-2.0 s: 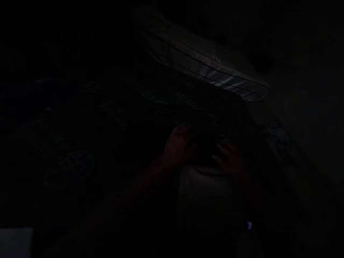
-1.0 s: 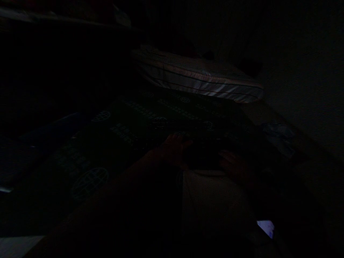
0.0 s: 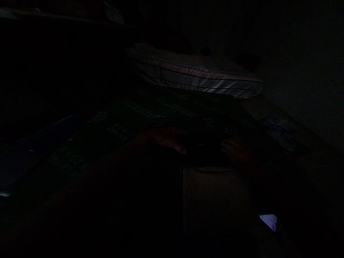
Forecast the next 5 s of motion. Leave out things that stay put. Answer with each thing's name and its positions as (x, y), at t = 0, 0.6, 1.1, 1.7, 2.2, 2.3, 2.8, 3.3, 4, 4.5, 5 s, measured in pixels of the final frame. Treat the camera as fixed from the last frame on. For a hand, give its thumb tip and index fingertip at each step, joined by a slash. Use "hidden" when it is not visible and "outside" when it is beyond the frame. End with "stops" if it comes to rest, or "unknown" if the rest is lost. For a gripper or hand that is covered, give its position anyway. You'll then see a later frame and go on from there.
left hand: (186, 153)/(189, 136) (186, 156)/(191, 140) (186, 156)/(190, 141) (185, 156)/(190, 140) (186, 157)/(191, 142) (185, 158)/(190, 142) (185, 164)/(188, 140) stops
right hand: (223, 151)/(219, 147) (216, 145)/(212, 144) (208, 142)/(205, 143) (209, 142)/(207, 143) (209, 142)/(206, 145) (209, 142)/(207, 146) (203, 145)/(202, 139) (202, 148)/(201, 136) (201, 149)/(199, 133) (203, 150)/(201, 139) (202, 151)/(200, 147)

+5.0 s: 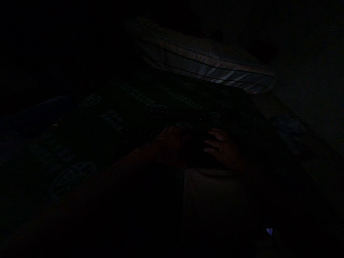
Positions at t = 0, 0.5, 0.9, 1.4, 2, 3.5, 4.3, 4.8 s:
left hand: (185, 166)/(189, 136) (184, 167)/(190, 137) (185, 166)/(189, 137) (185, 166)/(190, 136) (188, 162)/(192, 137) (175, 147)/(181, 124) (176, 154)/(183, 129) (183, 163)/(188, 135)
right hand: (206, 149)/(204, 145) (206, 148)/(203, 145) (210, 150)/(207, 146) (208, 152)/(206, 145) (212, 144)/(208, 139) (224, 146)/(218, 141) (221, 152)/(216, 144) (221, 159)/(215, 150)

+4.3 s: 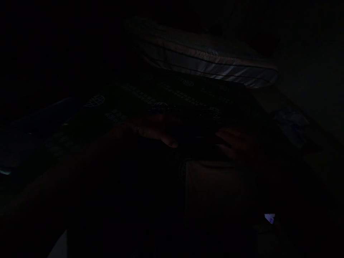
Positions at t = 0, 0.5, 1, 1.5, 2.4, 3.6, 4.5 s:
left hand: (176, 146)/(182, 124) (183, 155)/(187, 130) (184, 158)/(188, 128) (184, 158)/(188, 129) (185, 158)/(187, 129) (183, 155)/(186, 129) (179, 141)/(182, 129)
right hand: (219, 144)/(214, 136) (219, 152)/(214, 143) (203, 146)/(205, 136) (201, 146)/(204, 138) (203, 145)/(204, 138) (211, 138)/(211, 131) (231, 131)/(228, 129)

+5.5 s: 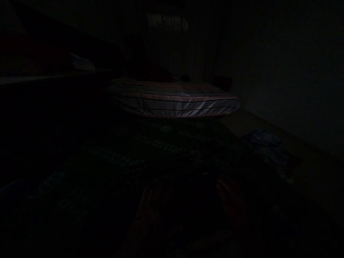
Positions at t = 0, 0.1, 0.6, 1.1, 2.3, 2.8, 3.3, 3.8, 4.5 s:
black computer keyboard: (175, 206) (174, 206) (176, 208) (174, 205) (167, 209) (167, 208) (170, 207) (170, 210) (169, 204)
left hand: (173, 207)/(171, 189) (173, 208)/(171, 190) (178, 220)/(173, 192) (180, 223)/(174, 192) (183, 215)/(175, 186) (183, 217)/(174, 187) (182, 219)/(174, 189) (181, 222)/(174, 193) (176, 216)/(173, 194)
right hand: (219, 187)/(216, 182) (219, 187)/(216, 182) (219, 186)/(216, 181) (218, 173)/(215, 171) outside unknown

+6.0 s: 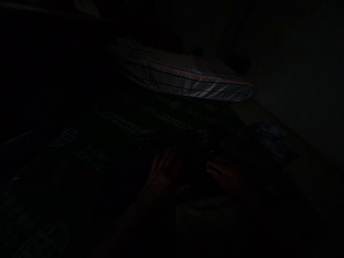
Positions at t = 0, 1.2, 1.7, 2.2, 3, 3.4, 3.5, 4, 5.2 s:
left hand: (186, 183)/(180, 161) (193, 191)/(198, 189) (193, 191)/(193, 191) (194, 193)/(192, 193) (193, 192)/(192, 191) (193, 192)/(194, 190) (193, 193)/(193, 190) (193, 192)/(195, 188) (194, 191)/(195, 186)
right hand: (208, 169)/(205, 168) (198, 194)/(192, 187) (209, 166)/(205, 165) (205, 165)/(201, 165) (204, 166)/(201, 166) (205, 166)/(202, 165) (205, 168)/(201, 165) (203, 166)/(200, 164) (204, 173)/(201, 166)

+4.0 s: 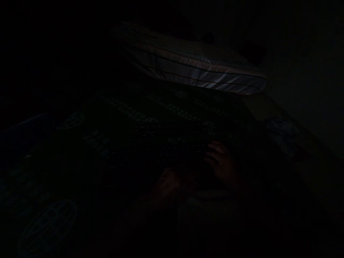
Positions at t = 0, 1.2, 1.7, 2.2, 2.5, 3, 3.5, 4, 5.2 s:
black computer keyboard: (175, 166) (175, 166) (171, 161) (173, 155) (174, 154) (174, 152) (175, 155) (174, 157) (179, 164)
left hand: (196, 182)/(197, 178) (196, 181)/(198, 177) (196, 179)/(194, 170) (191, 170)/(188, 163) (189, 169)/(186, 161) (189, 170)/(187, 162) (195, 173)/(192, 164) (195, 176)/(193, 166) (192, 179)/(197, 172)
right hand: (207, 157)/(204, 156) (207, 165)/(205, 157) (205, 164)/(203, 153) (203, 161)/(203, 150) (204, 161)/(204, 151) (204, 161)/(205, 149) (203, 161)/(205, 151) (203, 162)/(205, 152) (220, 158)/(219, 151)

